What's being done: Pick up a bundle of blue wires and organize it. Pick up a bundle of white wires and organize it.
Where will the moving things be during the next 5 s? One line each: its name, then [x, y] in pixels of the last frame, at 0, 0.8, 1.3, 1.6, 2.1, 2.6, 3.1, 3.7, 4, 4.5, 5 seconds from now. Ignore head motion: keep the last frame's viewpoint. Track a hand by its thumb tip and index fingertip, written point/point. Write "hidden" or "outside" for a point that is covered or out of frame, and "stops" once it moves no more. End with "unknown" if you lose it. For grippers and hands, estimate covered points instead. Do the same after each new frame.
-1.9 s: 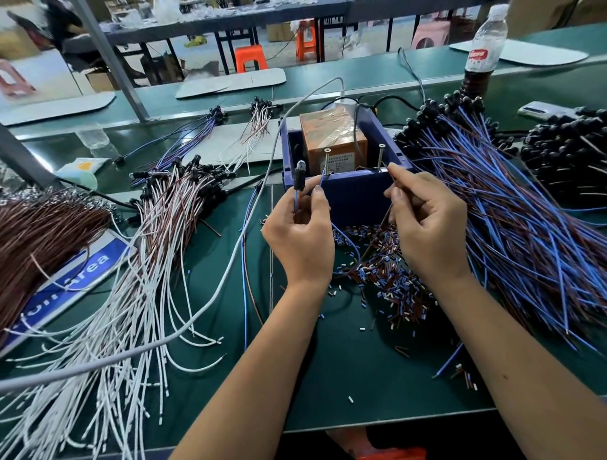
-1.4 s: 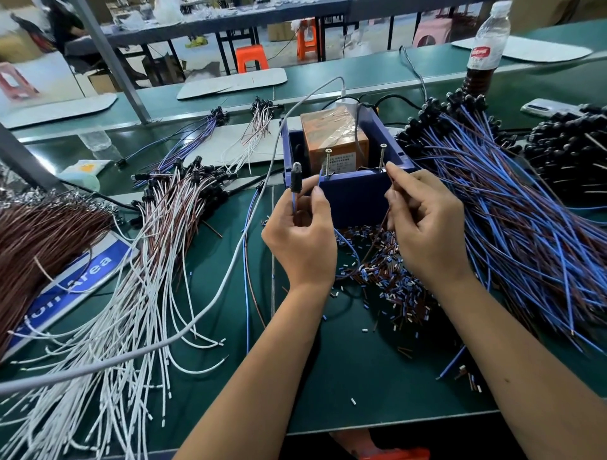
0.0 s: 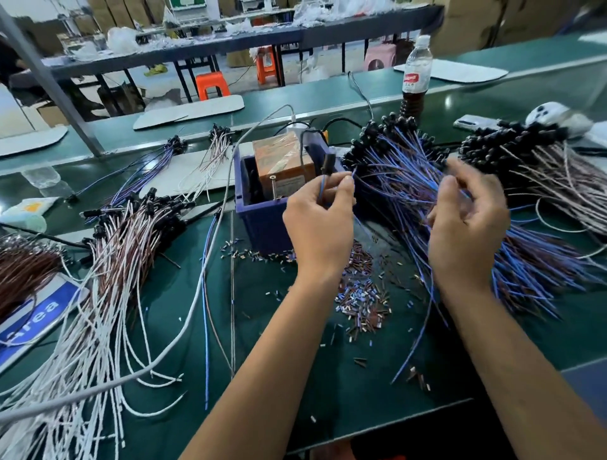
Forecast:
blue and brown wire with black lamp socket: [358, 213] [446, 153] hidden hidden hidden hidden hidden hidden hidden hidden hidden
blue and brown wire with black lamp socket: [205, 289] [205, 289] [205, 289] [205, 289] [205, 289] [216, 307] [222, 292] [240, 253] [270, 278] [301, 299] [299, 319]
left hand: [345, 178]/[355, 186] [401, 100]/[418, 106] [422, 167]/[407, 156] [411, 208]/[420, 200] [215, 258]/[224, 254] [197, 240]/[200, 232] [210, 235]/[206, 241] [206, 213]/[205, 221] [247, 179]/[250, 214] [320, 212]/[309, 223] [325, 240]/[316, 241]
right hand: [453, 178]/[450, 160] [508, 172]/[502, 180] [420, 234]/[464, 188] [418, 229]/[445, 179] [222, 288]/[226, 272] [209, 281]/[215, 283] [214, 290]/[217, 281] [303, 207]/[280, 222] [338, 196]/[315, 207] [321, 210]/[314, 232] [316, 216]/[302, 234]

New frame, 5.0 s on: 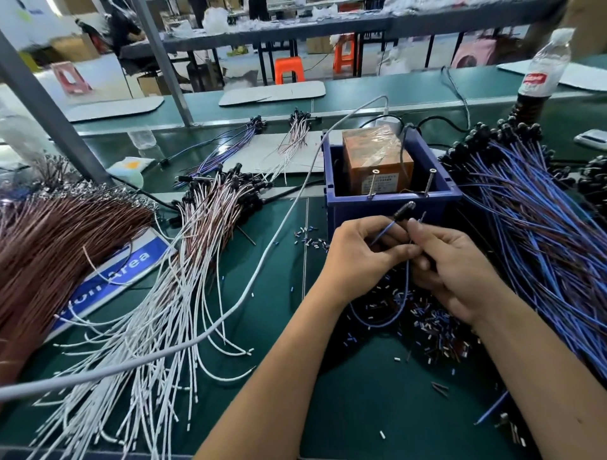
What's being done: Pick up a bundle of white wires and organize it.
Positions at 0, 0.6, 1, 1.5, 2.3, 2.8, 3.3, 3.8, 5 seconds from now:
blue and brown wire with black lamp socket: [377, 325] [384, 333] [350, 319] [355, 325] [349, 318] [347, 314] [364, 320] [384, 288] [400, 285]
left hand: [414, 248]/[403, 246] [404, 242]/[406, 246] [396, 239]/[403, 250] [401, 241]/[413, 255] [399, 238]/[398, 255] [384, 228]/[387, 243] [401, 231]/[401, 241] [360, 204]/[341, 212] [367, 208]/[364, 209]
right hand: [412, 220]/[390, 236] [410, 224]/[394, 227] [423, 217]/[410, 220] [412, 223]/[402, 225] [413, 223]/[409, 229] [425, 221]/[420, 220] [415, 224]/[403, 227] [448, 206]/[444, 210] [447, 209]/[438, 207]

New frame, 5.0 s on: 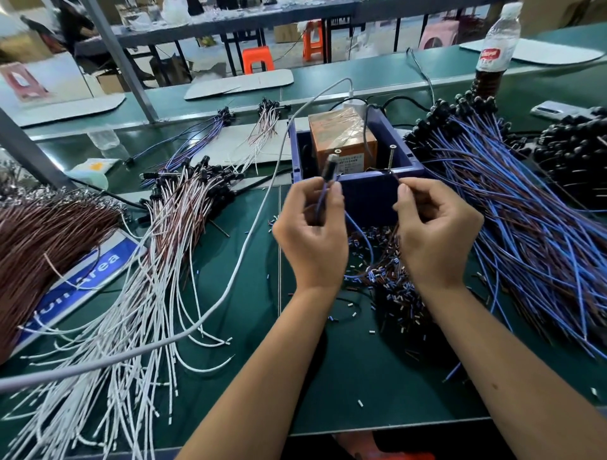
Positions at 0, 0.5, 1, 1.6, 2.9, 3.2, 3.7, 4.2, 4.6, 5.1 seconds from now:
blue and brown wire with black lamp socket: [370, 261] [362, 266] [361, 262] [530, 177] hidden hidden hidden hidden hidden hidden
left hand: [332, 188]/[330, 189] [325, 185]/[327, 188] [314, 186]/[320, 187] [509, 124]/[513, 143] [429, 251]/[426, 268] [255, 241]/[255, 257] [206, 223]/[180, 232] [213, 216]/[205, 218] [214, 177]/[199, 191] [210, 201]/[209, 197]
right hand: [409, 183]/[401, 182] [408, 177]/[401, 174] [415, 178]/[405, 175] outside [454, 188]/[456, 184] [271, 243]/[280, 252] [154, 270]/[172, 260] [181, 265]/[200, 259] [198, 243]/[221, 262] [219, 219]/[223, 237]

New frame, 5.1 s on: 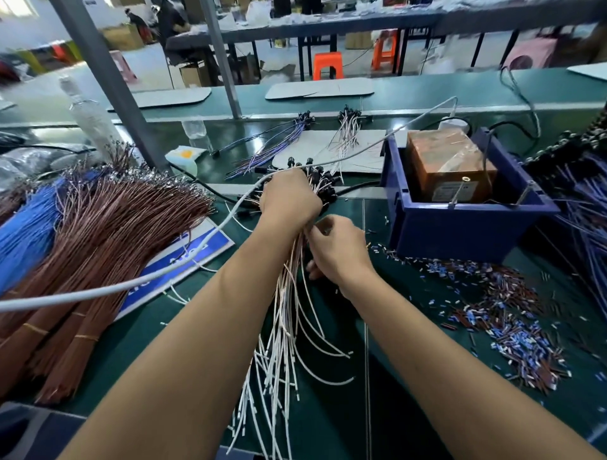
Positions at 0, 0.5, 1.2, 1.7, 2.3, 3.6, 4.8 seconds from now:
white and brown wire with black lamp socket: hidden [308, 266] [323, 274] [412, 235] [513, 225] [498, 265] [498, 269]
left hand: [301, 206]/[303, 203] [311, 234]/[311, 232] [363, 217]/[347, 221] [409, 86]/[413, 113] [425, 127]/[445, 153] [442, 217]/[466, 251] [484, 262]/[485, 259]
right hand: [310, 226]/[311, 245] [329, 208]/[318, 233] [330, 226]/[318, 246] [397, 179]/[377, 199] [582, 227]/[566, 230] [534, 226]/[498, 237] [502, 242]/[502, 251]

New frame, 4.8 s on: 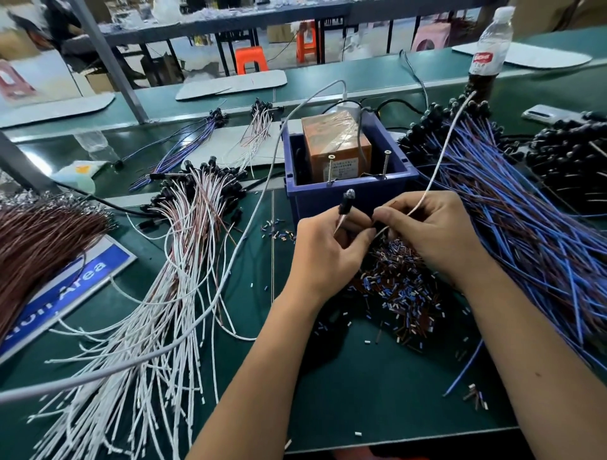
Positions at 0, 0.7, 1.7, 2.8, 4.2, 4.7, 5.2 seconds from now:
white and brown wire with black lamp socket: [377, 235] [373, 235] [378, 294] [375, 320] [372, 272] [373, 275] [460, 258]
left hand: [368, 231]/[367, 228] [361, 227]/[356, 234] [352, 205]/[354, 211] [361, 213]/[361, 220] [318, 193]/[320, 196] [319, 192]/[328, 203] [421, 149]/[430, 161]
right hand: [375, 210]/[377, 218] [385, 200]/[377, 208] [369, 208]/[368, 254] [376, 195]/[381, 212] [417, 203]/[420, 212] [408, 208]/[409, 216] [517, 177]/[512, 191]

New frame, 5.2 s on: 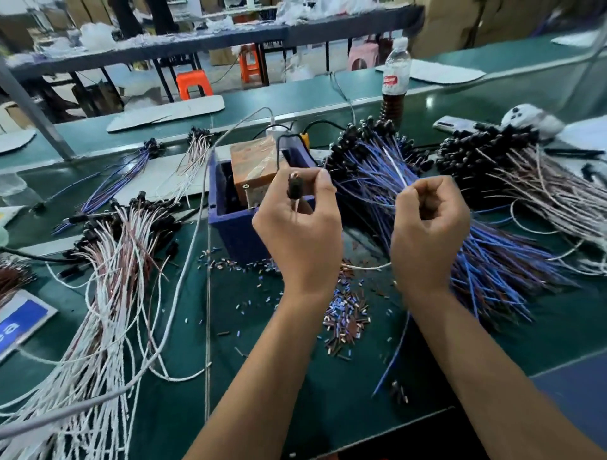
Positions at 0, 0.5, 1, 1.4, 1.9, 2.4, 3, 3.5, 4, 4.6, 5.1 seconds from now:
white and brown wire with black lamp socket: [368, 267] outside outside hidden hidden hidden hidden hidden hidden hidden hidden
white and brown wire with black lamp socket: hidden hidden hidden hidden hidden hidden [182, 291] [236, 297] [252, 236] [296, 260] [297, 257]
left hand: [319, 174]/[326, 185] outside [564, 138]/[563, 137] [549, 155]/[558, 150] [357, 207]/[353, 206] [102, 247]/[122, 246] [83, 222]/[91, 222] [177, 222]/[180, 231] [226, 182]/[239, 181] [289, 265]/[288, 263] [283, 265]/[284, 269]
right hand: [406, 190]/[404, 202] outside outside [560, 187]/[601, 151] [357, 218]/[356, 214] [155, 265]/[166, 271] [145, 226]/[156, 244] [166, 250]/[175, 267] [278, 218]/[289, 229] [303, 254]/[299, 257] [305, 241]/[303, 242]

